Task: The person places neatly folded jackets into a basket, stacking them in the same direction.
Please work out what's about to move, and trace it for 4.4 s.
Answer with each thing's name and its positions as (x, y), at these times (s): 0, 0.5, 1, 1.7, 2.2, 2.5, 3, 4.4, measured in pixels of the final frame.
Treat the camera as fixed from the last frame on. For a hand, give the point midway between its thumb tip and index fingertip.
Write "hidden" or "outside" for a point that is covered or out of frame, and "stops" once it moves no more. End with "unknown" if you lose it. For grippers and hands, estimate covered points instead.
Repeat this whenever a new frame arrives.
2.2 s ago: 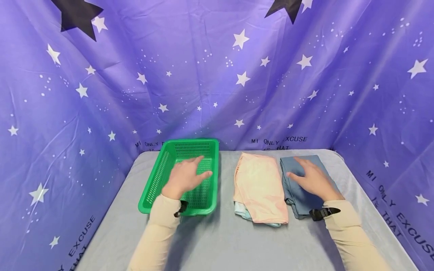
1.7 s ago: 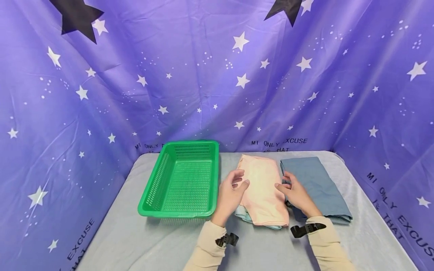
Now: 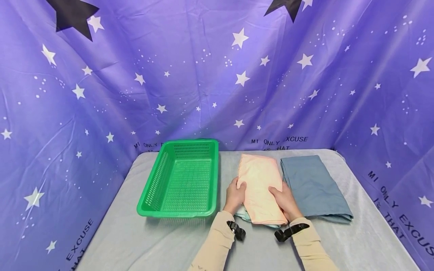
folded peach and mint jacket: (262, 190) (261, 189) (261, 189) (262, 190) (262, 189) (261, 188) (258, 185) (239, 174)
left hand: (245, 180) (247, 181) (248, 182) (249, 180) (248, 178) (246, 177) (242, 172) (223, 159)
right hand: (277, 184) (277, 184) (277, 184) (280, 183) (279, 181) (278, 180) (276, 175) (256, 166)

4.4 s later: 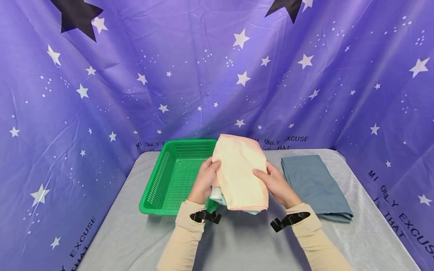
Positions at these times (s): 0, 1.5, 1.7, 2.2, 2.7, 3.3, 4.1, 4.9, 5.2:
folded peach and mint jacket: (240, 172) (203, 169) (199, 170) (194, 170) (193, 168) (192, 170) (193, 178) stops
left hand: (224, 158) (188, 157) (184, 159) (181, 161) (181, 161) (183, 165) (185, 166) (185, 160) (200, 162)
right hand: (257, 165) (223, 161) (218, 162) (213, 161) (213, 160) (210, 163) (201, 180) (224, 183) (242, 183)

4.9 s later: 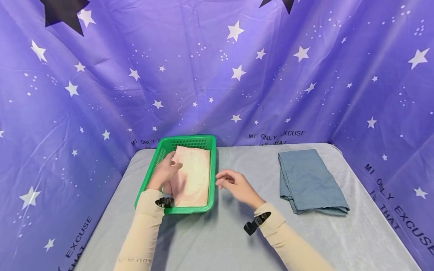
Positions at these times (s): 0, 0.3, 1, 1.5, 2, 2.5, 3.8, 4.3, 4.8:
left hand: (180, 157) (195, 160) (251, 180) (276, 189) (286, 187) (290, 182) (285, 178) stops
right hand: (220, 180) (238, 180) (289, 175) (330, 179) (349, 186) (343, 184) (323, 178) stops

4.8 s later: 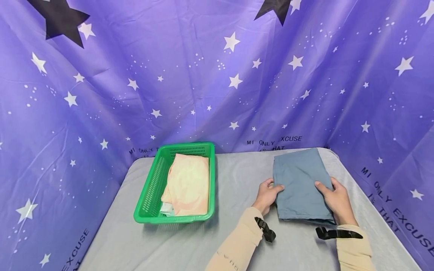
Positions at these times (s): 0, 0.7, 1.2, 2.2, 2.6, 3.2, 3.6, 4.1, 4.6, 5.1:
folded blue-gray jacket: (302, 185) (291, 182) (280, 180) (263, 177) (256, 176) (246, 177) (238, 177) (225, 175) (210, 175) (199, 175)
left hand: (286, 183) (276, 177) (265, 176) (246, 170) (241, 170) (228, 168) (221, 167) (209, 167) (194, 168) (183, 169)
right hand: (322, 180) (312, 176) (301, 173) (283, 171) (276, 171) (265, 174) (258, 174) (244, 174) (229, 173) (219, 173)

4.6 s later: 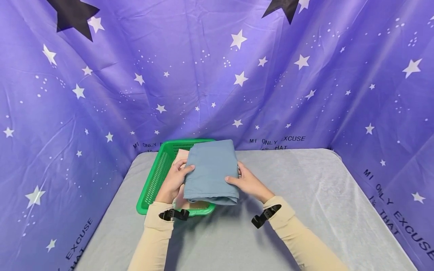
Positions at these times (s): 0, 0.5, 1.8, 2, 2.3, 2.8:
folded blue-gray jacket: (212, 171) (201, 171) (190, 175) stops
left hand: (197, 164) (186, 164) (174, 163) (176, 162) (181, 168) (183, 172)
right hand: (231, 170) (221, 169) (209, 180) (206, 184) (204, 188) (202, 193)

